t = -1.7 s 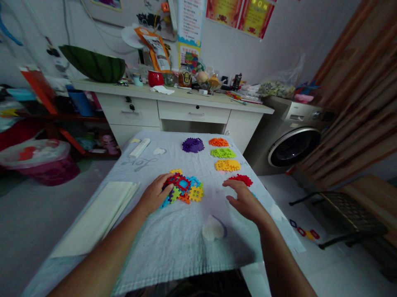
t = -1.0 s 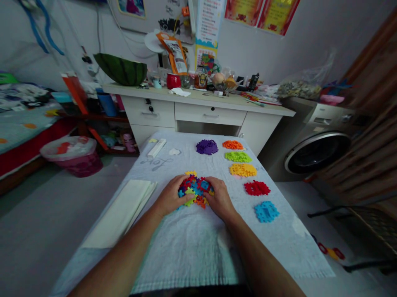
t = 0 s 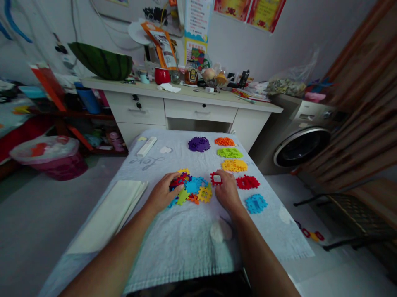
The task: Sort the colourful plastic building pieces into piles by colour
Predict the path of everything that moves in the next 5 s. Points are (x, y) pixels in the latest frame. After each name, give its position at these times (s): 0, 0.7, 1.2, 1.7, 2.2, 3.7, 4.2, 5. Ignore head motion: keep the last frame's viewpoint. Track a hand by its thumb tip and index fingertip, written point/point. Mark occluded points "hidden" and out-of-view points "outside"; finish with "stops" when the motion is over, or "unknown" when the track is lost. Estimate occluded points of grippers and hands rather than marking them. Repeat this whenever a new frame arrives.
red square frame piece: (216, 178) (240, 181) hidden hidden hidden hidden hidden hidden
yellow square piece: (205, 194) (205, 194) (203, 193) (206, 193) (215, 177) hidden hidden hidden
green triangle piece: hidden hidden hidden hidden (206, 190) (214, 178) (232, 152) hidden
right hand: (222, 187)/(215, 174) (241, 186)/(234, 176) (198, 199)/(198, 183) (206, 200)/(205, 182) (217, 182)/(216, 169) (216, 179)/(212, 179) (231, 153)/(231, 150) (235, 149)/(232, 145)

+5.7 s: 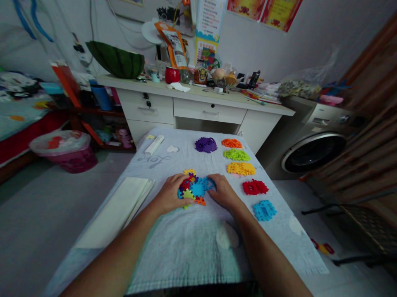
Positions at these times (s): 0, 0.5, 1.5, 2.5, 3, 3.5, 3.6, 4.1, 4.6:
blue square frame piece: (209, 184) (222, 180) (265, 210) hidden hidden hidden hidden hidden hidden
blue gear piece: (198, 189) (198, 189) (198, 189) (198, 189) (210, 189) (214, 192) (216, 192) (258, 205) hidden
right hand: (210, 191)/(206, 178) (227, 188)/(218, 173) (273, 218)/(262, 198) (211, 202)/(204, 191) (218, 187)/(211, 185) (213, 200)/(211, 185) (216, 200)/(213, 186) (266, 213)/(252, 196) (231, 203)/(225, 189)

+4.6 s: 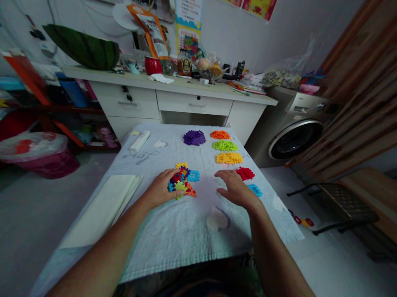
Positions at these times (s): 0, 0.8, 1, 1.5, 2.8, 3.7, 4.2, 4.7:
blue toothed piece: (194, 176) (212, 180) (230, 186) (235, 193) hidden hidden hidden hidden
green gear piece: (181, 187) (179, 186) (179, 186) (178, 188) (175, 178) (174, 176) stops
left hand: (185, 192)/(181, 172) (183, 193)/(182, 171) (183, 193)/(181, 171) (179, 200)/(177, 168) (178, 186)/(176, 167) (180, 183)/(175, 165) (166, 178)/(170, 164) (171, 185)/(171, 169)
right hand: (219, 190)/(213, 177) (220, 186)/(209, 172) (237, 192)/(226, 179) (229, 197)/(223, 181) unknown

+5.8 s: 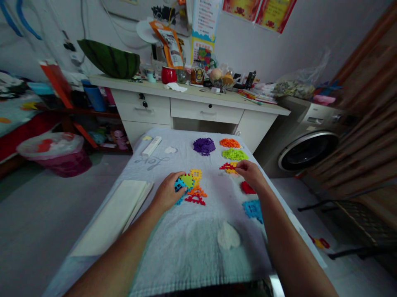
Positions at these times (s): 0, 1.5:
right hand: (235, 170)/(237, 170) (205, 190)/(202, 181)

